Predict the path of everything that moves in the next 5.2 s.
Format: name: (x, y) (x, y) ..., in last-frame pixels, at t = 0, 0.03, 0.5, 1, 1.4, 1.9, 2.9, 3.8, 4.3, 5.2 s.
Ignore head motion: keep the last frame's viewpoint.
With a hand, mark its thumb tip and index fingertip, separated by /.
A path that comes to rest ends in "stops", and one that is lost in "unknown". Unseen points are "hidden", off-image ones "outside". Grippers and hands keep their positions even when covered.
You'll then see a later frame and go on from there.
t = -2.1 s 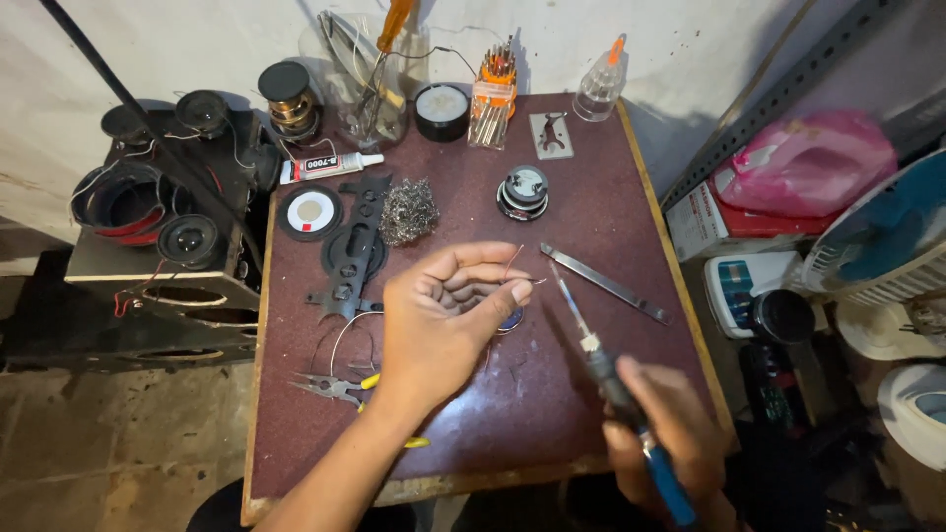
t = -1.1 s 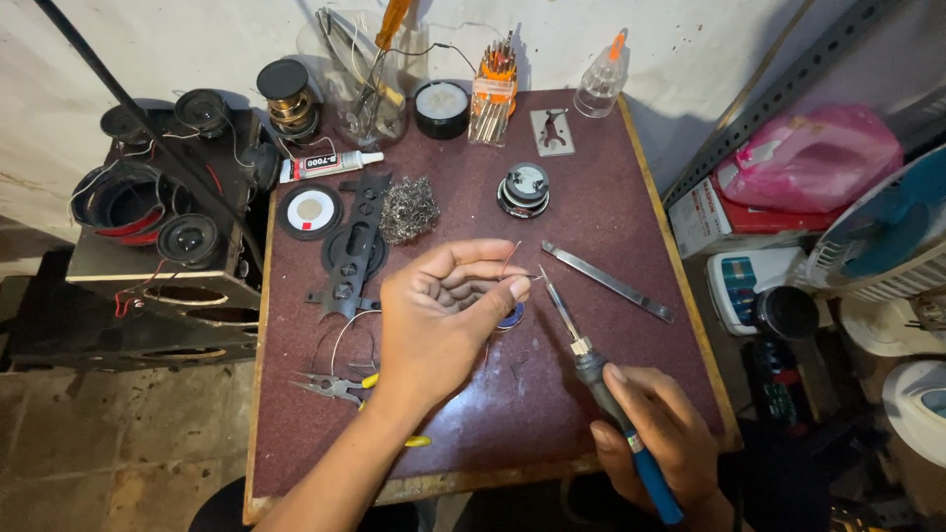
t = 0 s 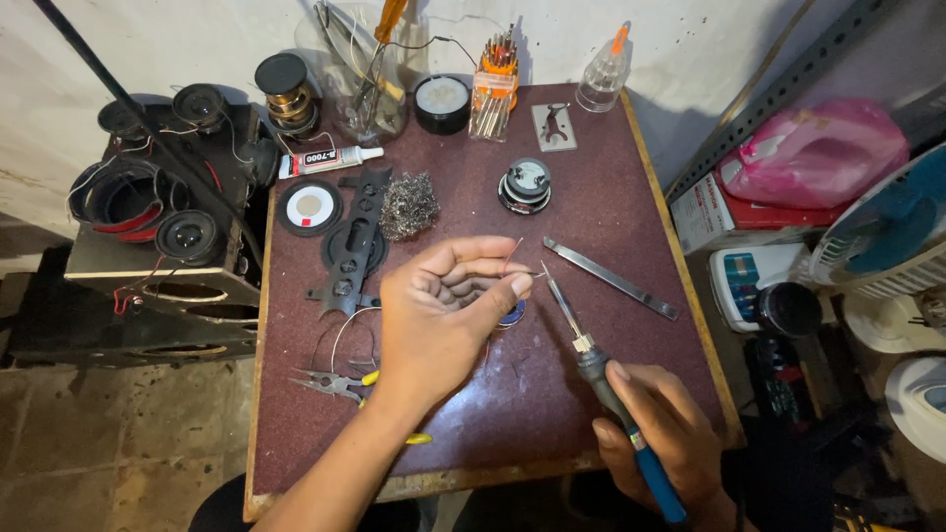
blue-handled soldering iron: (608, 392) (608, 392) (606, 393) (619, 391) (608, 396) (601, 395) (601, 392) (612, 385) (621, 386) (581, 391)
thin red and black wire pair: (506, 272) (506, 272) (506, 272) (500, 272) (504, 272) (504, 272) (503, 272) (501, 272) (484, 261) (485, 259)
left hand: (525, 283)/(512, 246) (525, 283)/(512, 247) (526, 284)/(511, 249) (522, 282)/(507, 251) (524, 284)/(508, 252) (524, 284)/(508, 251) (525, 285)/(506, 252) (521, 282)/(502, 257) (503, 266)/(483, 244) (508, 266)/(487, 249)
right hand: (603, 427)/(611, 371) (603, 426)/(611, 370) (599, 426)/(607, 371) (613, 427)/(628, 372) (597, 428)/(607, 375) (590, 426)/(603, 373) (589, 424)/(602, 372) (597, 416)/(618, 362) (606, 411)/(630, 367) (562, 422)/(576, 377)

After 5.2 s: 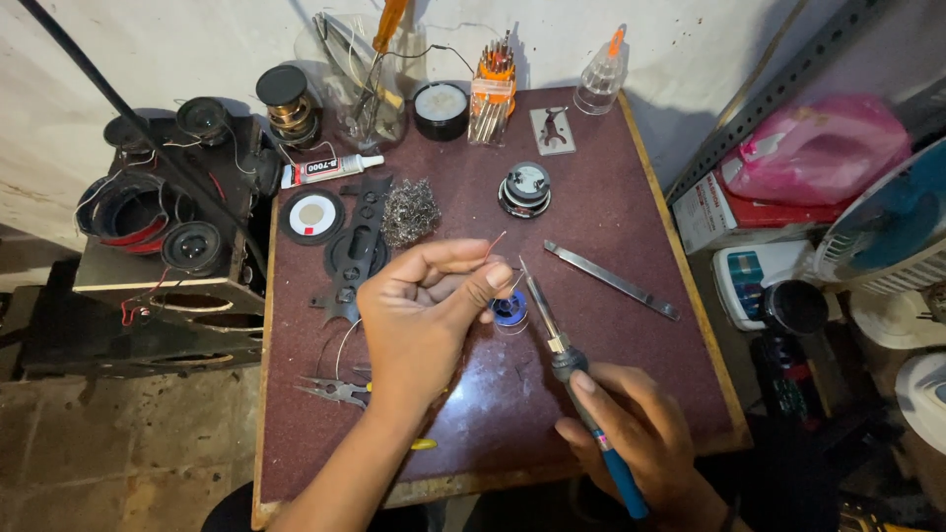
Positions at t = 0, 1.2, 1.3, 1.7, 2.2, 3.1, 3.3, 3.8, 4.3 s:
blue-handled soldering iron: (582, 395) (584, 394) (583, 393) (581, 392) (613, 381) (722, 285) (687, 303) (649, 326) (635, 327)
thin red and black wire pair: (483, 265) (480, 260) (481, 260) (482, 262) (469, 257) (496, 329) (510, 338) (522, 341) (525, 337)
left hand: (506, 271)/(485, 254) (501, 267)/(482, 252) (501, 267)/(483, 252) (504, 269)/(485, 254) (488, 262)/(469, 245) (520, 312)/(512, 279) (537, 326)/(529, 294) (551, 332)/(540, 299) (551, 331)/(540, 299)
right hand: (564, 426)/(577, 380) (565, 427)/(579, 382) (564, 428)/(576, 380) (562, 426)/(576, 380) (595, 412)/(616, 364) (687, 305)/(720, 253) (621, 326)/(672, 291) (584, 347)/(631, 323) (575, 347)/(612, 323)

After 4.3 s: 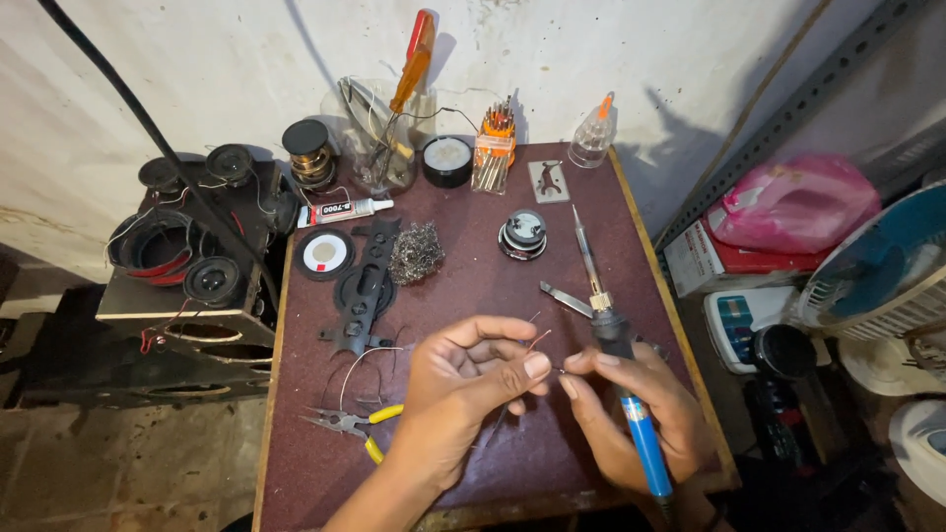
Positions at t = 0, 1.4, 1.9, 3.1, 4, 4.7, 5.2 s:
blue-handled soldering iron: (619, 364) (662, 340) (632, 351) (698, 313) (639, 345) (681, 321) (704, 269)
thin red and black wire pair: (519, 371) (519, 360) (529, 367) (497, 365) (542, 368) (480, 278) (495, 249)
left hand: (543, 366)/(534, 336) (543, 359)/(526, 328) (552, 369)/(536, 332) (501, 336)/(503, 301) (561, 374)/(542, 343) (487, 273)/(487, 254) (487, 248)/(495, 213)
right hand: (565, 382)/(598, 359) (608, 355)/(647, 326) (581, 374)/(615, 340) (720, 309)/(695, 268) (610, 361)/(630, 322) (701, 333)/(676, 280) (681, 269)/(682, 247)

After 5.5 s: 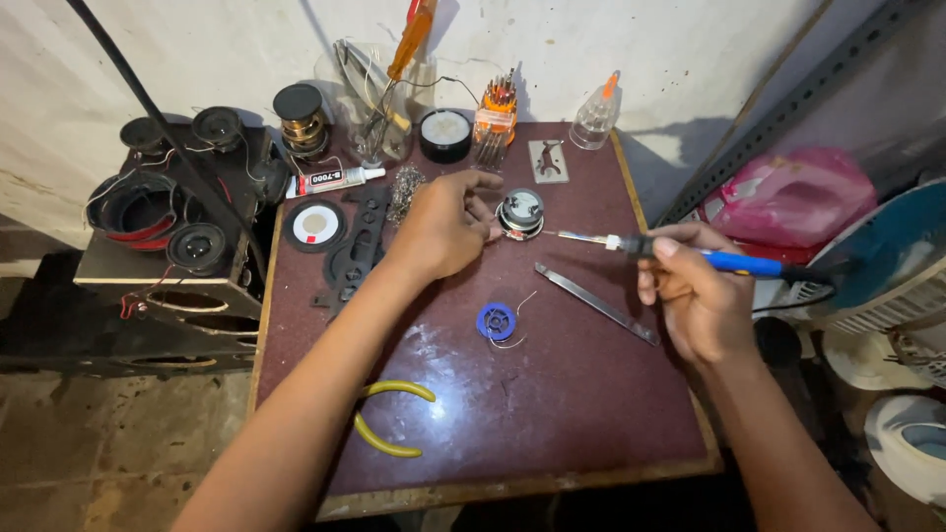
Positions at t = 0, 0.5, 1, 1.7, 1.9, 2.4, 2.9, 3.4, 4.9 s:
blue-handled soldering iron: (673, 253) (638, 246) (623, 238) (621, 234) stops
left hand: (494, 231)/(500, 189) (497, 229)/(502, 182) (490, 225)/(498, 174) stops
right hand: (662, 246)/(650, 233) (617, 241)/(612, 230) (606, 234)/(604, 228) (606, 229)/(604, 227) stops

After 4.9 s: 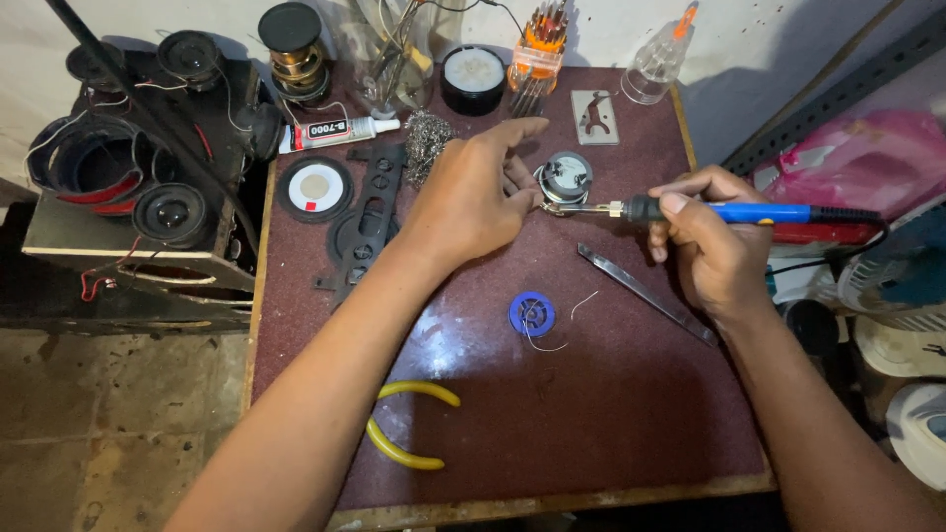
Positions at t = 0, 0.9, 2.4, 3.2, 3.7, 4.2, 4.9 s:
right hand: (663, 204)/(655, 202) (663, 203)/(657, 200) (668, 196)/(662, 203) (666, 194)/(660, 201) (671, 200)/(661, 203) (678, 199)/(672, 205) (673, 194)/(675, 204)

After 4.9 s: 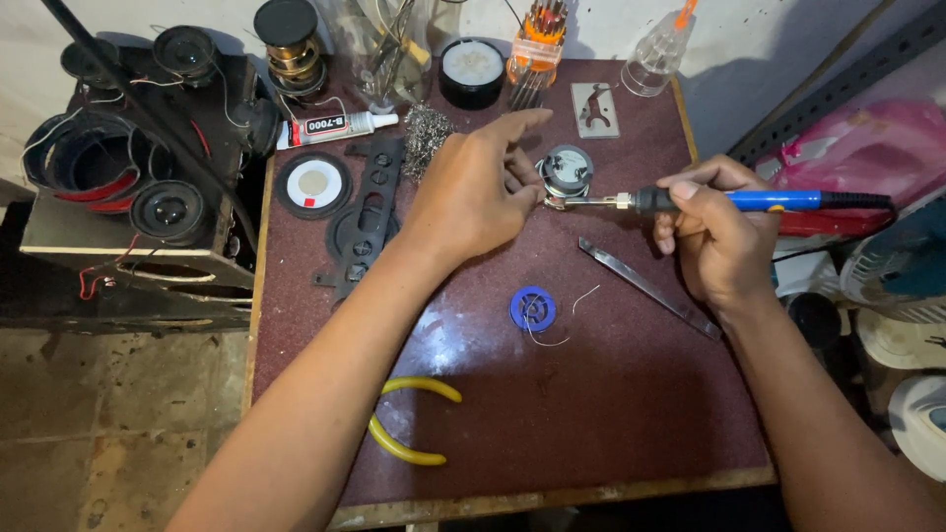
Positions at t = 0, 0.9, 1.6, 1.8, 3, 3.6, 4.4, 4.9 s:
blue-handled soldering iron: (690, 199) (688, 199) (693, 202) (697, 203) (847, 278) (782, 321) (826, 268) (772, 318)
thin red and black wire pair: (538, 198) (538, 198) (539, 197) (538, 197) (585, 366) (604, 362) (569, 331) (593, 353)
left hand: (532, 195)/(547, 113) (534, 196)/(548, 112) (533, 194)/(549, 114) (532, 194)/(549, 120) (620, 338)/(583, 214) (641, 347)/(602, 233) (599, 315)/(563, 228) (630, 338)/(587, 241)
right hand: (674, 187)/(676, 197) (673, 185)/(672, 194) (678, 189)/(671, 197) (682, 192)/(680, 199) (770, 299)/(820, 237) (658, 337)/(738, 291) (725, 278)/(802, 234) (652, 335)/(732, 300)

